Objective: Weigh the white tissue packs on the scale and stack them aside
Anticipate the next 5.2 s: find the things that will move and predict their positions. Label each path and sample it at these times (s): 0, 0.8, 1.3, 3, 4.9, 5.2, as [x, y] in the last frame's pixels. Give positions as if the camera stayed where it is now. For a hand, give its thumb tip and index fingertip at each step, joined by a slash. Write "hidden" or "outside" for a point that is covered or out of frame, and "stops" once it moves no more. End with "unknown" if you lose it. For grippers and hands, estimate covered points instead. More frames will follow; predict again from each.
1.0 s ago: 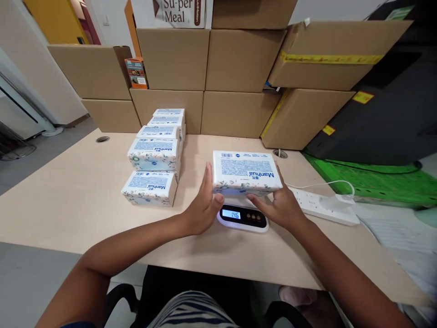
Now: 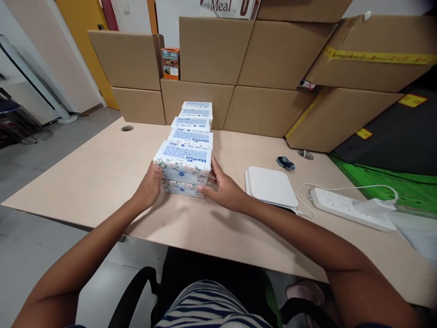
white Manhua tissue pack: [183, 162] [182, 161] [182, 162] [278, 168] [282, 170] [282, 170]
left hand: [158, 166]/[171, 154] [115, 150]/[140, 144] [164, 167]/[156, 141] [268, 176]/[248, 155] [256, 171]/[251, 162] [251, 168]/[245, 162]
right hand: [196, 188]/[211, 145] [208, 179]/[225, 144] [190, 189]/[202, 146] [285, 191]/[310, 158] [332, 175]/[289, 163] [341, 173]/[309, 163]

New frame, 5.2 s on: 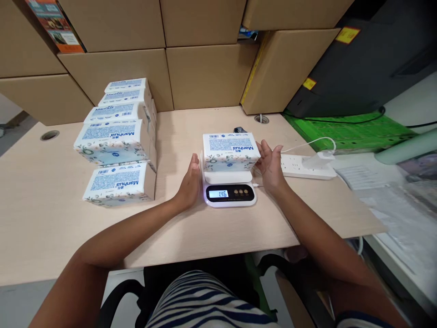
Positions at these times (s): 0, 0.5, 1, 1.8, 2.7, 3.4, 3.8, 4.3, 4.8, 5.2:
white Manhua tissue pack: [231, 151] [231, 151] [231, 151] [226, 154] [228, 150] [171, 115] [171, 117] [165, 114] stops
left hand: [194, 160]/[194, 150] [194, 158]/[192, 150] [195, 161]/[189, 153] [194, 162]/[192, 153] [209, 137]/[199, 128] [201, 187]/[191, 162] [205, 193]/[198, 166] [196, 184]/[187, 157] [196, 192]/[190, 168] [191, 204]/[187, 179]
right hand: [281, 143]/[258, 135] [280, 145]/[266, 132] [225, 143]/[218, 110] [220, 172]/[206, 125] [229, 166]/[245, 123] [172, 122]/[178, 101] [174, 123]/[182, 98] [180, 116]/[187, 87] [175, 115]/[174, 104] [172, 126]/[170, 110]

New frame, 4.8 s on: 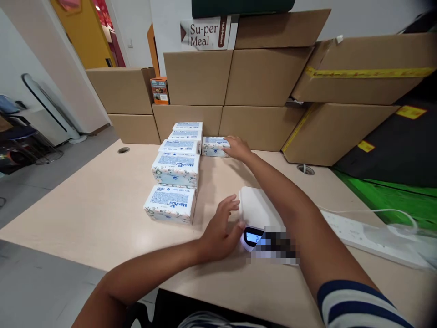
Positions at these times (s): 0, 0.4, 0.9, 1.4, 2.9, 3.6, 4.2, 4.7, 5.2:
white Manhua tissue pack: [216, 147] [215, 147] [216, 151] [224, 157] [255, 149] [260, 146] stops
white Manhua tissue pack: [170, 204] [170, 204] [170, 204] [170, 204] [170, 204] [170, 204] [230, 202] [278, 196] [278, 196]
left hand: [242, 225]/[240, 201] [234, 236]/[236, 210] [232, 238]/[234, 214] [231, 231]/[232, 213] [226, 221]/[229, 203] [147, 217]/[146, 197] [185, 229]/[192, 188] [231, 178]/[230, 170] [224, 178]/[226, 168]
right hand: [223, 149]/[223, 139] [216, 156]/[217, 143] [218, 161]/[221, 148] [226, 169]/[230, 154] [256, 158]/[259, 142] [220, 199]/[217, 188] [244, 221]/[247, 183] [319, 200]/[324, 179] [366, 203]/[354, 186]

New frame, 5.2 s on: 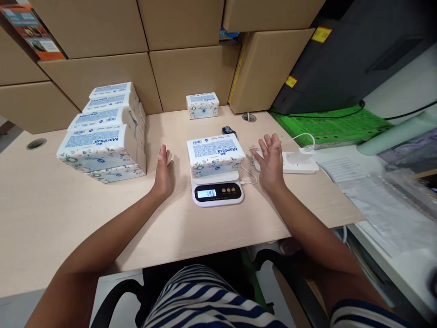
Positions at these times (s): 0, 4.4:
left hand: [156, 153]/[166, 140] [173, 150]/[179, 139]
right hand: [277, 140]/[273, 127] [250, 140]/[237, 128]

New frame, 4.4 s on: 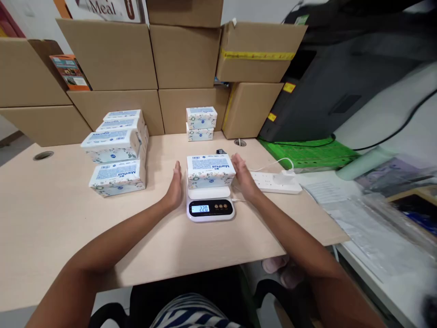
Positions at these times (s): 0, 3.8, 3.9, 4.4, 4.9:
white Manhua tissue pack: [210, 170] [203, 139] [200, 140] [204, 143] [204, 143]
left hand: [173, 166]/[179, 158] [201, 138]/[185, 133] [198, 140]/[182, 137] [127, 197]/[143, 181] unknown
right hand: [239, 162]/[230, 152] [213, 146]/[210, 136] [213, 146]/[210, 134] [198, 165]/[196, 155] [223, 168]/[221, 173]

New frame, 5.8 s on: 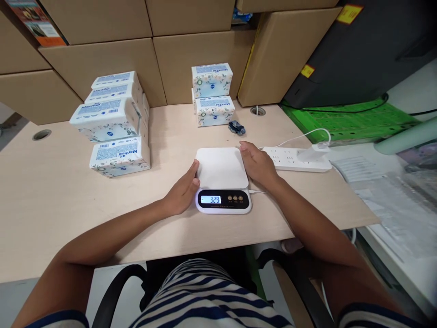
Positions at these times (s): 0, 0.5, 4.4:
white digital kitchen scale: [223, 179] [223, 179] [223, 189]
right hand: [240, 143]/[238, 144] [239, 143]/[238, 144] [271, 160]/[266, 136]

